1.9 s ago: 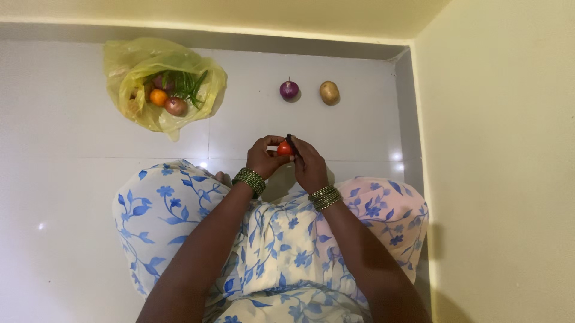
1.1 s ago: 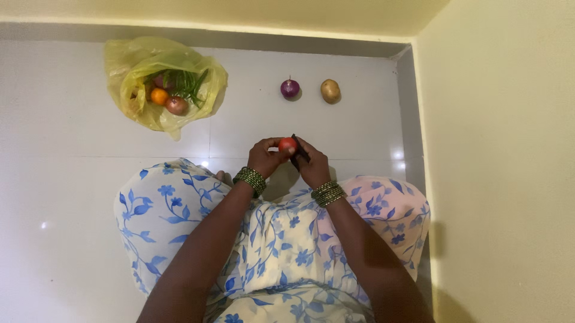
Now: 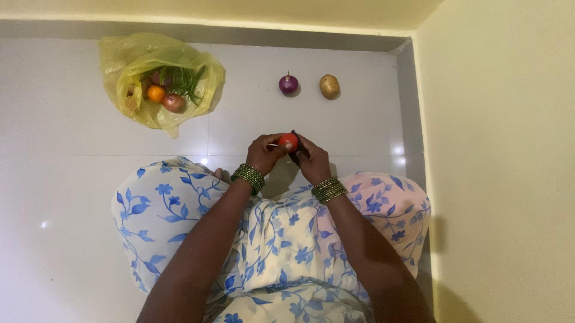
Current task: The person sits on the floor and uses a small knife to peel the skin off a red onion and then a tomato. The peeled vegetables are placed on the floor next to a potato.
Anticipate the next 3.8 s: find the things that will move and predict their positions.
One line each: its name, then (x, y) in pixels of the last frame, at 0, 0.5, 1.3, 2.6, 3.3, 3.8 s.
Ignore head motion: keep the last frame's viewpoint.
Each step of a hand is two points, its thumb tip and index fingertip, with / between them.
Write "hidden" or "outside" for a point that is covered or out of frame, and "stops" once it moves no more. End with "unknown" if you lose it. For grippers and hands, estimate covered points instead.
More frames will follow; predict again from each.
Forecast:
left hand: (289, 146)/(285, 137) (280, 136)/(286, 136) (285, 141)/(286, 142) (296, 155)/(285, 138) (293, 156)/(283, 138) (293, 151)/(285, 133)

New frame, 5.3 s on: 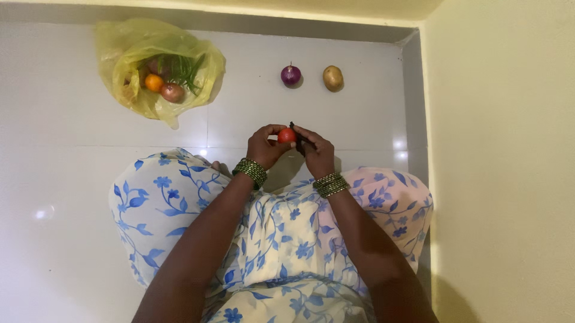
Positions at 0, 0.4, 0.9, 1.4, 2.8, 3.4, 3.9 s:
left hand: (293, 144)/(285, 130) (286, 136)/(286, 127) (285, 130)/(285, 125) (288, 133)/(284, 123) (292, 139)/(286, 123) (289, 133)/(287, 122) (291, 138)/(286, 125)

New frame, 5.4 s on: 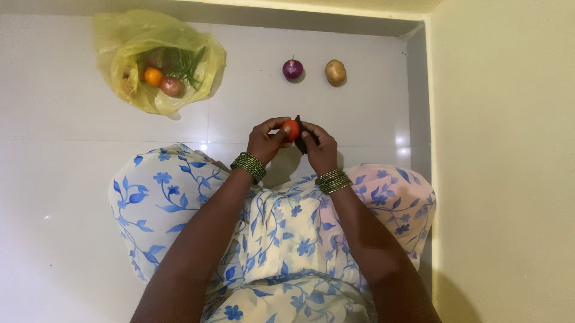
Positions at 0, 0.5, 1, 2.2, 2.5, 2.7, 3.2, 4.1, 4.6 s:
red tomato: (290, 130) (291, 130) (290, 133) (290, 136) (288, 133) (284, 132) (285, 137) (282, 142) (285, 134)
small black cloth: (302, 136) (302, 137) (301, 130) (301, 137) (301, 139) (298, 137) (294, 133) (287, 136) (300, 142)
left hand: (288, 127)/(289, 120) (290, 130)/(290, 122) (295, 143)/(289, 125) (298, 149)/(292, 130) (296, 144)/(286, 125) (293, 144)/(282, 124) (295, 148)/(286, 129) (294, 152)/(285, 135) (292, 148)/(283, 123)
right hand: (304, 133)/(302, 123) (305, 133)/(302, 124) (303, 133)/(300, 123) (302, 135)/(299, 127) (305, 140)/(299, 127) (301, 141)/(297, 128) (299, 137)/(293, 127) (294, 145)/(286, 135) (299, 139)/(294, 132)

